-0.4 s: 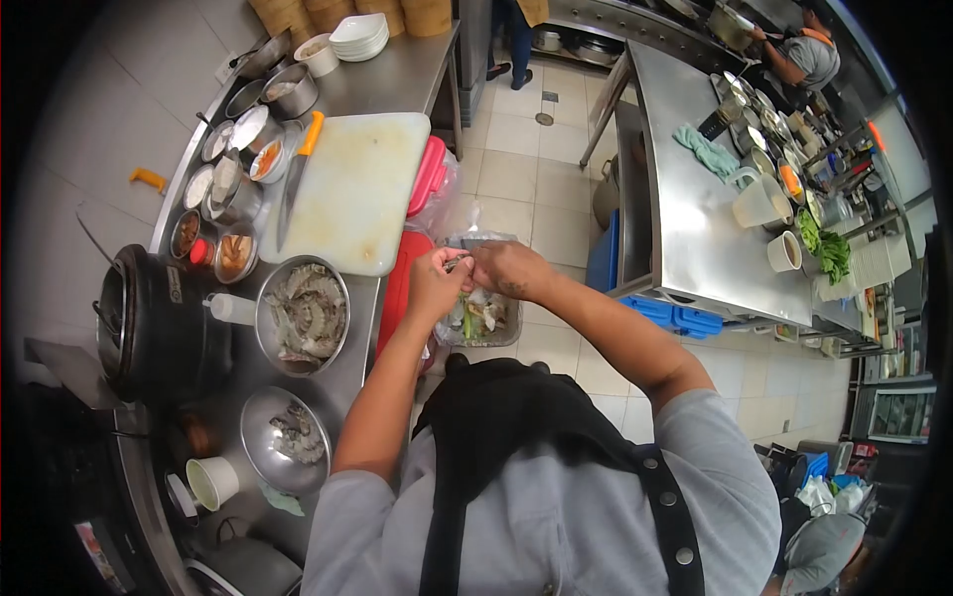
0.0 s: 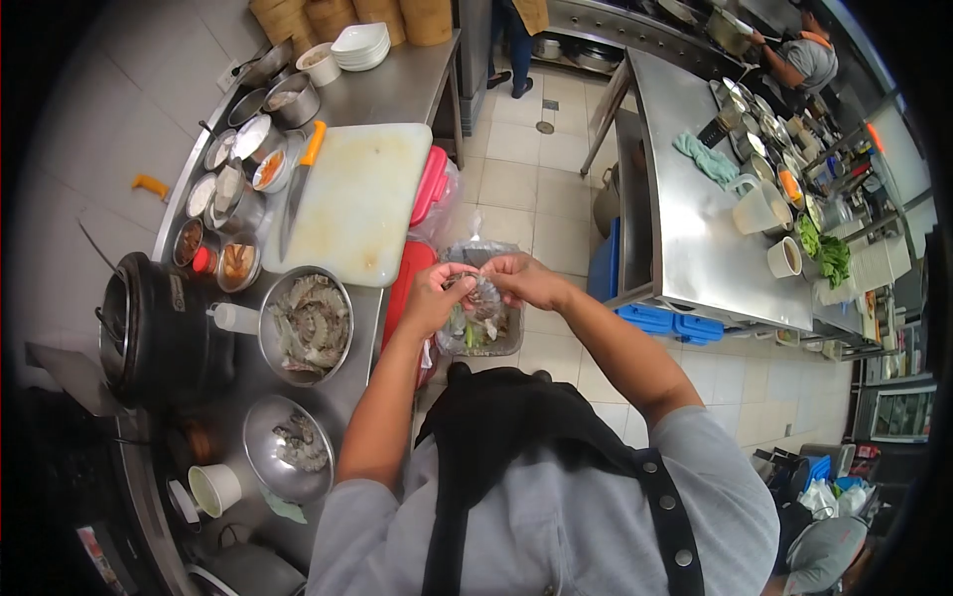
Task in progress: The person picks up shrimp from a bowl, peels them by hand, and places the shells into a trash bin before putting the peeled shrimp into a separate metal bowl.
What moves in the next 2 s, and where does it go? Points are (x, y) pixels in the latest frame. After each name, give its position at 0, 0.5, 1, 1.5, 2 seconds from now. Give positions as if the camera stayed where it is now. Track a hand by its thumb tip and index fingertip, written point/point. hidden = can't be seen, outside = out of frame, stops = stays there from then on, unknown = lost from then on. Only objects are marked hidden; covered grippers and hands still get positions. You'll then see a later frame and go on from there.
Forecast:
raw grey shrimp: (479, 289) (472, 256) (482, 259) (469, 266) (463, 263)
left hand: (473, 277)/(477, 271) (471, 256)/(476, 266) (468, 258)/(470, 256) (459, 258)/(466, 257) (458, 251)/(465, 256)
right hand: (484, 271)/(486, 282) (484, 265)/(488, 259) (476, 269)/(479, 270) (482, 273)/(480, 273) (479, 299)/(472, 274)

